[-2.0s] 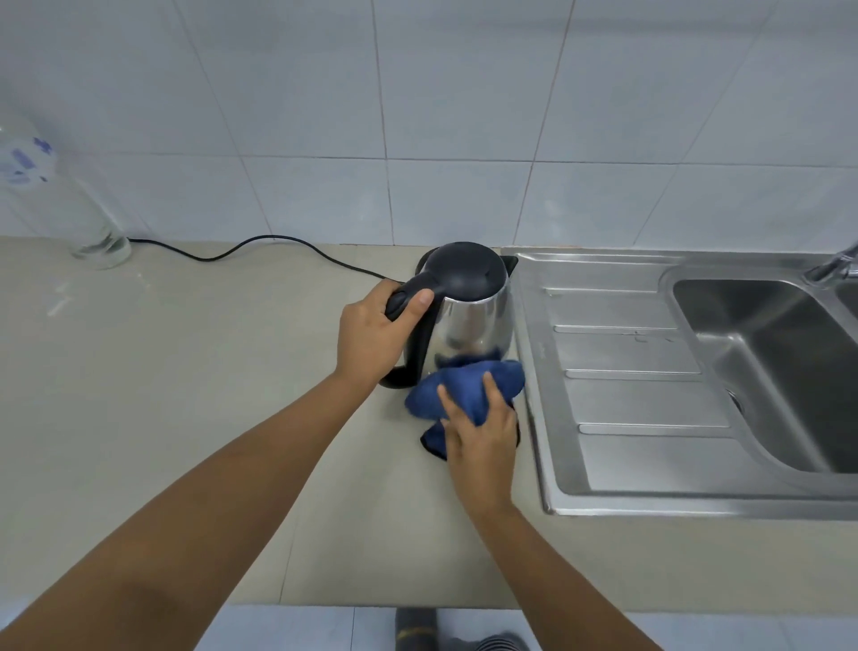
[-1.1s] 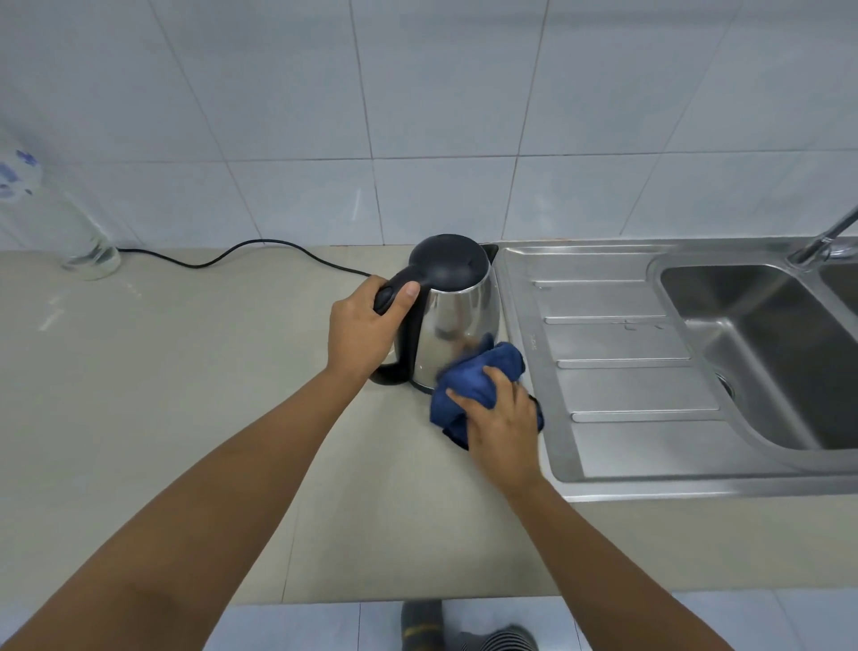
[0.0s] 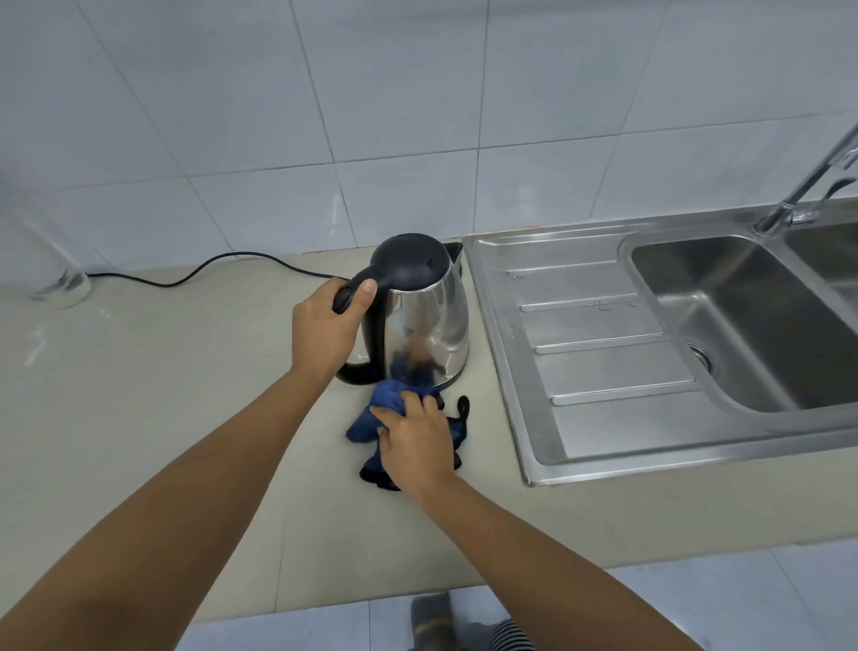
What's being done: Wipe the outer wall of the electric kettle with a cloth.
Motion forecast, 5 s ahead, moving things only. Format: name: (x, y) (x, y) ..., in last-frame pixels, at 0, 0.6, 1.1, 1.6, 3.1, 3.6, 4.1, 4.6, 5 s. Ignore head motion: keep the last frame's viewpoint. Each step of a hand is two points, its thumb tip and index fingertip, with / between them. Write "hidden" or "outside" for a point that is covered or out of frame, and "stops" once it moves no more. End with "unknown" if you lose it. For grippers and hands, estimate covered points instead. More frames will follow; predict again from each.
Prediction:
steel electric kettle with black lid: (416, 314) (411, 324) (409, 319) (401, 320) (413, 325) (409, 329) (409, 330) (387, 337) (388, 335)
blue cloth: (405, 427) (483, 391) (432, 381) (457, 370) (481, 302) (464, 329) (454, 308) (434, 302) (439, 356)
left hand: (367, 279)/(353, 310) (350, 278)/(346, 313) (342, 270)/(344, 305) (332, 266)/(324, 303) (365, 299)/(317, 283) (388, 291)/(342, 263) (382, 305)/(340, 284) (338, 302)/(345, 281) (338, 298)/(345, 281)
right hand: (385, 423)/(375, 399) (484, 383)/(473, 362) (423, 390)/(424, 361) (468, 353)/(468, 337) (484, 276)/(472, 271) (465, 307)/(454, 293) (450, 285)/(435, 272) (424, 294)/(422, 268) (424, 350)/(433, 331)

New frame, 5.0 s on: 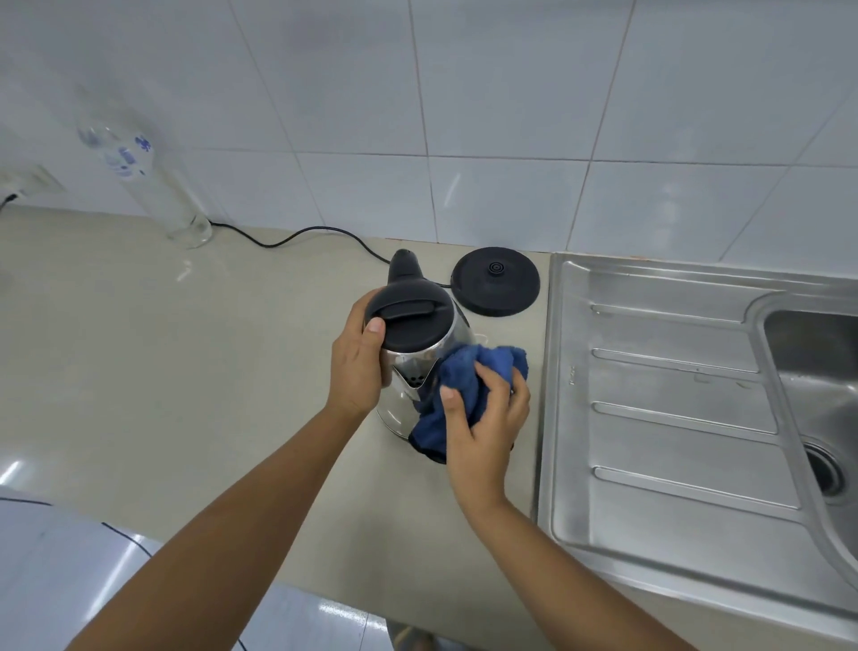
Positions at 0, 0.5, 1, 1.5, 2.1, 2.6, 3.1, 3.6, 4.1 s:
steel electric kettle with black lid: (420, 358) (419, 358) (420, 360) (416, 359) (412, 358) (414, 361) (411, 362) (423, 370) (440, 369)
blue cloth: (465, 396) (483, 366) (463, 323) (471, 407) (471, 372) (469, 405) (442, 433) (510, 422) (619, 467)
left hand: (376, 311)/(391, 293) (375, 314)/(392, 294) (371, 308)/(388, 290) (368, 308)/(388, 292) (372, 310)/(390, 293) (374, 313)/(391, 296) (376, 313)/(391, 295) (416, 325)/(414, 299) (414, 328)/(393, 293)
right hand: (449, 387)/(469, 365) (481, 328)/(472, 337) (445, 273)/(430, 283) (456, 403)/(479, 373) (447, 363)/(470, 333) (460, 390)/(489, 366) (410, 425)/(463, 412) (499, 423)/(524, 387) (573, 455)/(596, 425)

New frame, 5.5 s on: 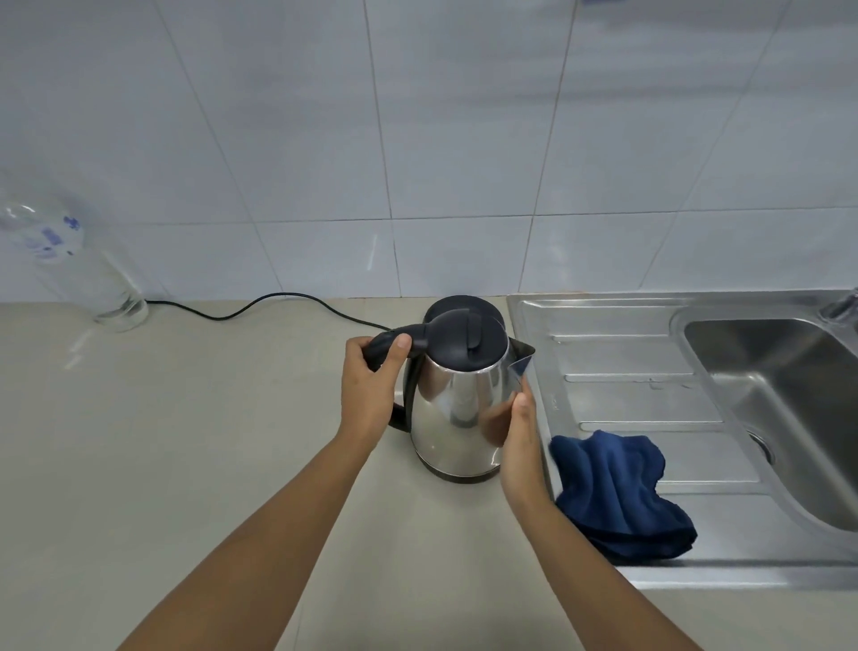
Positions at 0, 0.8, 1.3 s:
steel electric kettle with black lid: (461, 393) (465, 272) (468, 278)
left hand: (404, 339)/(389, 343) (418, 218)/(402, 234) (430, 228)/(412, 242)
right hand: (522, 394)/(503, 389) (513, 263)/(491, 265) (516, 272)/(498, 272)

